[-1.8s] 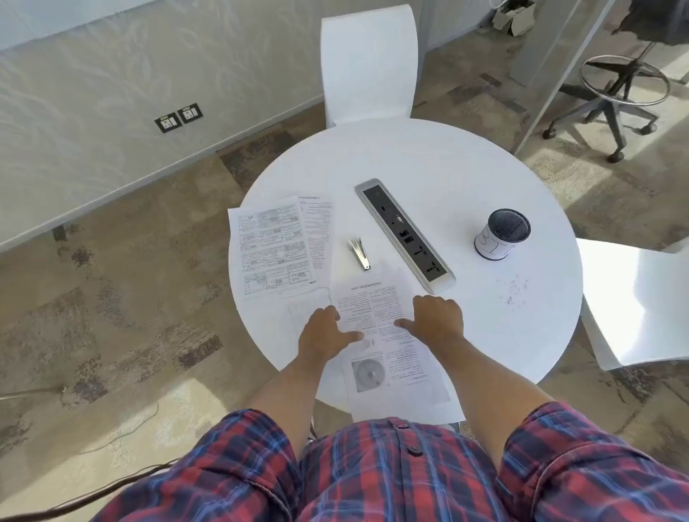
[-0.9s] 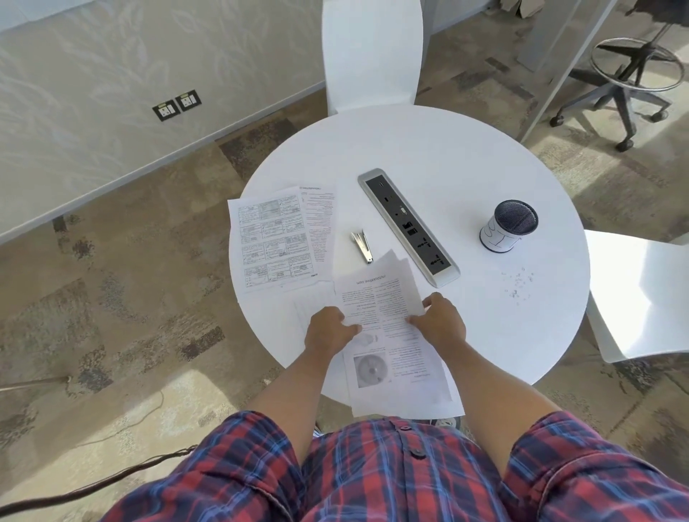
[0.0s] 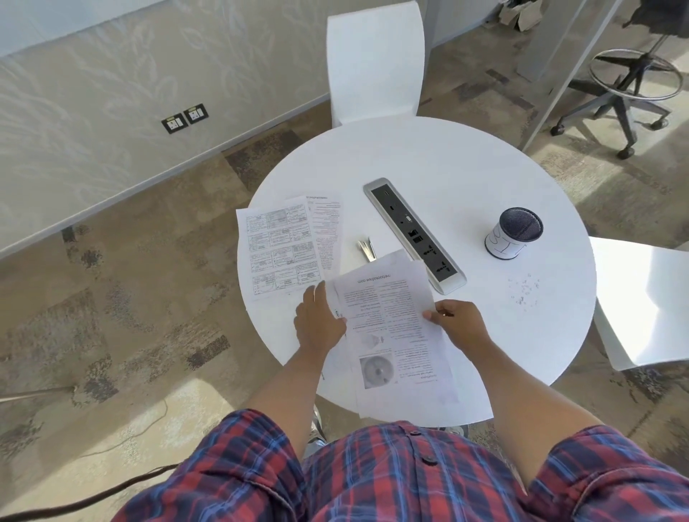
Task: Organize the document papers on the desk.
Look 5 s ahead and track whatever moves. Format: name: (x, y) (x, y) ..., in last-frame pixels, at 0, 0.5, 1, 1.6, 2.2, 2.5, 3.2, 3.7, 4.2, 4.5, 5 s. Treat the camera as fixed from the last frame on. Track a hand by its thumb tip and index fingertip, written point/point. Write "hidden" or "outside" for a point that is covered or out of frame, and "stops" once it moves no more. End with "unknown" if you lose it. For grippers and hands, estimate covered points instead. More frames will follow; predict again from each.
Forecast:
printed sheet with round picture: (393, 336) (403, 331) (412, 332) (421, 295) (400, 303) (399, 286) (400, 268) (390, 296) (389, 285) (408, 260) (450, 248)
printed form sheet with dark logo: (336, 371) (337, 346) (347, 317) (351, 291) (336, 324) (386, 200) (376, 187) (360, 213) (356, 202) (349, 251) (362, 278)
left hand: (345, 319)/(321, 285) (333, 295)/(329, 300) (330, 302)/(329, 304) (327, 302)/(328, 303) (354, 298)/(354, 298) (371, 278)/(364, 282) (364, 255)/(370, 262) (363, 265)/(367, 263) (352, 257)/(363, 252) (348, 254)/(360, 252) (345, 260)/(347, 249)
right hand: (426, 317)/(431, 322) (437, 307)/(438, 310) (440, 309)/(445, 310) (460, 292)/(461, 297) (426, 293)/(428, 291) (423, 274)/(425, 266) (444, 261)/(449, 267) (429, 280)/(441, 275) (428, 290)/(433, 288) (450, 274)/(453, 277) (507, 248)/(509, 251)

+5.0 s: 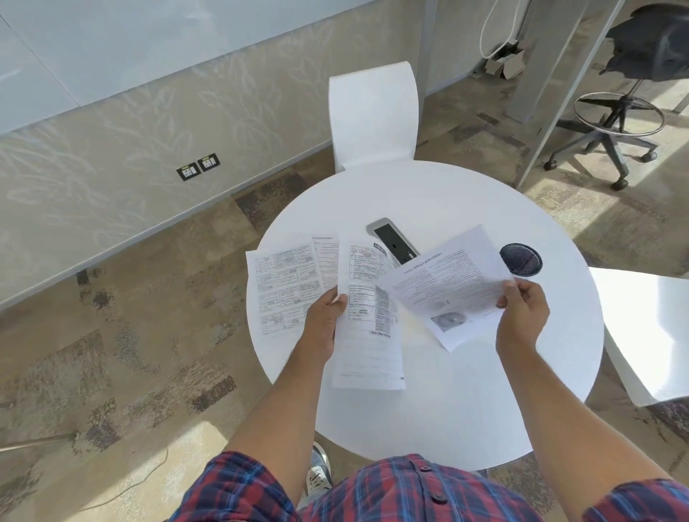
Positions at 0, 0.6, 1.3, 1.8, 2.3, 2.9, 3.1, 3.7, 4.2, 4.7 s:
printed sheet with round picture: (452, 285) (411, 321) (404, 322) (408, 296) (410, 292) (404, 311) (410, 320) (425, 332) stops
printed form sheet with dark logo: (368, 317) (373, 299) (382, 392) (389, 389) hidden hidden hidden hidden hidden hidden
printed sheet with tables: (287, 288) (287, 288) (287, 288) (287, 288) (287, 288) (287, 288) (288, 285) (300, 313) stops
left hand: (351, 299)/(352, 288) (360, 306)/(370, 282) (375, 299)/(378, 293) (372, 293)/(377, 282) (383, 309)/(380, 285) (368, 296)/(360, 309) (344, 333)/(313, 306) (320, 336)/(314, 346) (316, 360)/(258, 352) (273, 341)/(267, 340)
right hand: (507, 285)/(510, 287) (443, 282)/(436, 289) (399, 282)/(414, 239) (430, 286)/(424, 284) (429, 307)/(427, 285) (419, 314)/(422, 310) (421, 320)/(425, 318) (437, 329)/(441, 329) stops

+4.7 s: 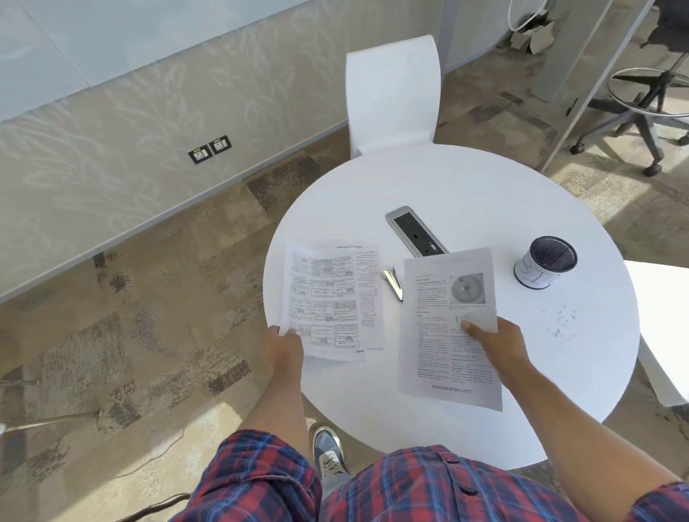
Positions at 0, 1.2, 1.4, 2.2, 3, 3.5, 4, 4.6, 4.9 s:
printed sheet with tables: (322, 305) (424, 315) (422, 316) (449, 319) (471, 327) (464, 325) (470, 326) (511, 274) (497, 251)
printed two-column text sheet: (370, 296) (370, 296) (370, 296) (370, 296) (352, 320) (345, 323) (327, 327) (378, 254) (422, 302)
left hand: (291, 333)/(285, 332) (387, 302)/(383, 296) (386, 299)/(375, 291) (416, 333)/(411, 309) (328, 354)/(291, 353) (324, 370)/(302, 377) (299, 375)/(290, 371) (318, 245)/(316, 228) (371, 232)/(378, 225)
right hand: (463, 324)/(468, 324) (450, 323)/(447, 304) (455, 301)/(444, 296) (452, 337)/(456, 315) (479, 323)/(485, 319) (473, 323)/(480, 318) (479, 325)/(487, 321) (518, 280)/(516, 284) (505, 270)/(502, 278)

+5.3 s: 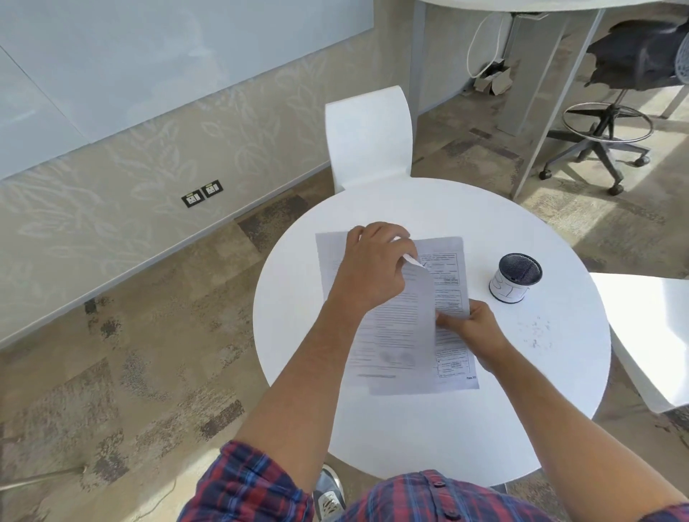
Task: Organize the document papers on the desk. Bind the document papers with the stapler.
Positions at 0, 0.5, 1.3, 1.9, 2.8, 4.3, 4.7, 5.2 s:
printed two-column text sheet: (390, 323) (404, 334) (414, 329) (421, 337) (413, 330) (340, 342) (333, 343) (340, 339)
small metal stapler: (376, 305) (376, 305) (376, 305) (376, 305) hidden (378, 311) (375, 312) (398, 310)
left hand: (392, 264)/(409, 261) (409, 257)/(416, 249) (388, 347)/(388, 322) (402, 337)/(398, 324) (390, 324)/(387, 321) (328, 342)/(325, 339) (322, 344)/(319, 339) (328, 340)/(324, 334)
right hand: (432, 318)/(430, 310) (421, 319)/(418, 312) (433, 339)/(433, 321) (434, 344)/(434, 324) (432, 336)/(430, 325) (388, 324)/(392, 327) (388, 324)/(380, 312) (395, 295)/(391, 305)

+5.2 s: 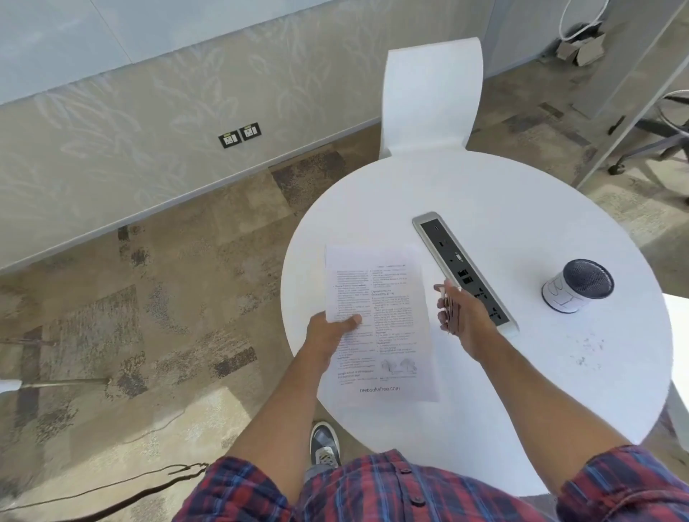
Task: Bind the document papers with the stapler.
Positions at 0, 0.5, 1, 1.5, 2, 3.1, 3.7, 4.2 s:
printed two-column text sheet: (378, 323) (408, 310) (425, 309) (420, 328) (426, 344) (445, 326) (445, 324) (436, 323)
small metal stapler: (449, 305) (494, 340) (511, 346) (507, 358) (516, 342) (528, 346) (533, 346) (525, 349)
left hand: (362, 320)/(358, 311) (386, 303)/(382, 298) (410, 302)/(403, 294) (404, 285)/(400, 283) (406, 290)/(406, 289) (399, 272)/(397, 267) (405, 272)/(403, 275) (408, 264)/(397, 288)
right hand: (443, 285)/(435, 294) (455, 325)/(464, 330) (471, 329)/(492, 337) (465, 350)/(489, 359) (471, 327)/(491, 341) (485, 328)/(503, 337) (488, 329)/(513, 344) (489, 315)/(496, 327)

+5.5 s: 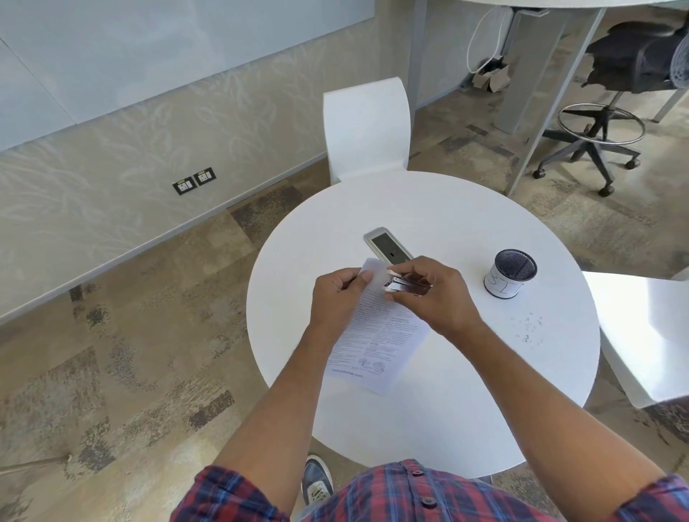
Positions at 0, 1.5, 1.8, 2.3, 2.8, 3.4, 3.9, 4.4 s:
printed two-column text sheet: (377, 334) (388, 328) (389, 330) (390, 333) (395, 340) (399, 348) (399, 337) (399, 309)
small metal stapler: (407, 284) (411, 266) (404, 269) (401, 270) (401, 272) (402, 280) (395, 270) (438, 219)
left hand: (368, 275)/(372, 291) (379, 276)/(382, 272) (384, 275)/(385, 275) (391, 285)/(385, 276) (399, 292)/(394, 280) (411, 299)/(406, 290) (404, 286)/(398, 280) (381, 270)/(382, 270)
right hand: (387, 298)/(390, 273) (400, 283)/(398, 256) (392, 285)/(392, 260) (392, 285)/(395, 265) (389, 289)/(395, 270) (404, 296)/(402, 275) (396, 280)/(392, 262) (434, 225)/(432, 216)

